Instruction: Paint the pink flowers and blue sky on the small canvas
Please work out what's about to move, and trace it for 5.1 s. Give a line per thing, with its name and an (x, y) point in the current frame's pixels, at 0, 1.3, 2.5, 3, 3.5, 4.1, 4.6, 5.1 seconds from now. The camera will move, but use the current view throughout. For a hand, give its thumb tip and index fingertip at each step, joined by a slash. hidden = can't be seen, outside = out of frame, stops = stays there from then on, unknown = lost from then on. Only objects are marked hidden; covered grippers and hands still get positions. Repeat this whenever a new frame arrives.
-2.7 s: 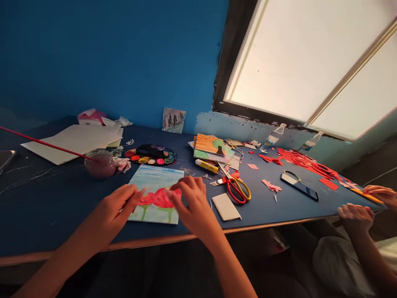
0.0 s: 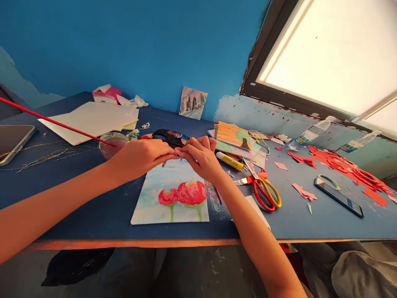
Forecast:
left hand: (177, 155)/(175, 157) (138, 210)/(152, 154) (141, 210)/(154, 157) (141, 210)/(154, 156) (142, 210)/(155, 157) stops
right hand: (180, 153)/(180, 156) (181, 158)/(188, 164) (173, 158)/(177, 160) (171, 160)/(174, 162) (173, 160)/(177, 161) (174, 163)/(178, 164) (174, 161)/(178, 161) (188, 157)/(191, 161)

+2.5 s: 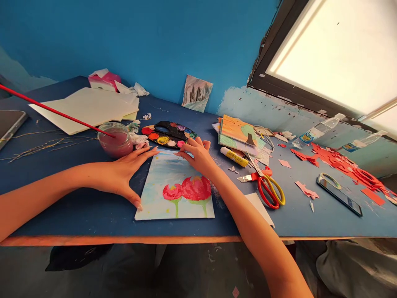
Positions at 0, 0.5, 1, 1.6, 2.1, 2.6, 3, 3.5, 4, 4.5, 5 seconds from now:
right hand: (176, 152)/(181, 155) (175, 155)/(177, 156) (176, 154)/(180, 155) (177, 157)/(181, 158) (178, 156)/(181, 155) (192, 151)/(195, 156) (193, 156)/(193, 160) (193, 157)/(194, 160) (192, 159)/(193, 162) (192, 161)/(192, 161) (200, 165)/(188, 158)

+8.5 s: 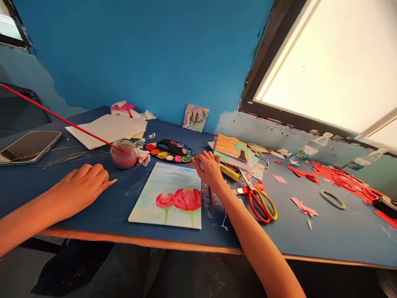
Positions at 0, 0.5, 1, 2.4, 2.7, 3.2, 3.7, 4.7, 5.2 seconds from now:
small canvas with pink flowers and blue sky: (169, 195) (169, 195) (169, 195) (156, 209) (156, 210) (166, 194) (170, 191) stops
right hand: (193, 159)/(194, 163) (187, 158)/(188, 163) (166, 167)/(171, 177) (163, 174)/(167, 180) (161, 174)/(165, 177) (171, 164)/(169, 166) (166, 165)/(170, 172) (162, 170)/(163, 176) (164, 171)/(167, 174)

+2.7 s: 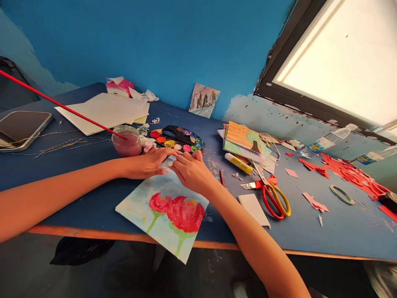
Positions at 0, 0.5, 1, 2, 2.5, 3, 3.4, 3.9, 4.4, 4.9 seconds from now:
small canvas with pink flowers and blue sky: (167, 205) (178, 189) (181, 185) stops
left hand: (168, 172)/(175, 157) (175, 179)/(175, 153) (165, 189)/(174, 152) (164, 190)/(176, 153) (166, 168)/(174, 162) stops
right hand: (171, 166)/(175, 170) (183, 157)/(180, 158) (177, 158)/(181, 165) (171, 162)/(173, 168) (174, 163)/(176, 166) (176, 165)/(179, 165) (176, 167)/(180, 165) (181, 166)/(181, 167) (184, 170)/(179, 172) (175, 159)/(180, 159)

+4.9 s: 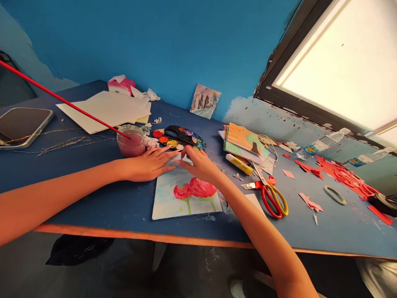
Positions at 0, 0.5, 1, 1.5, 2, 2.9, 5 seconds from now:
small canvas with pink flowers and blue sky: (184, 185) (184, 185) (184, 185) (186, 186) (185, 186) (188, 201) outside
short thin twig piece: hidden hidden hidden hidden hidden (191, 181) outside
short thin twig piece: hidden hidden hidden hidden hidden (187, 187) outside
left hand: (173, 168)/(179, 155) (171, 168)/(179, 156) (171, 168)/(178, 155) (188, 165)/(191, 149) (192, 170)/(197, 158) (165, 251)/(155, 193) unknown
right hand: (179, 159)/(184, 159) (176, 167)/(183, 169) (176, 167)/(184, 170) (196, 159)/(203, 166) (200, 161)/(206, 169) (194, 236)/(218, 199) outside/(196, 282)

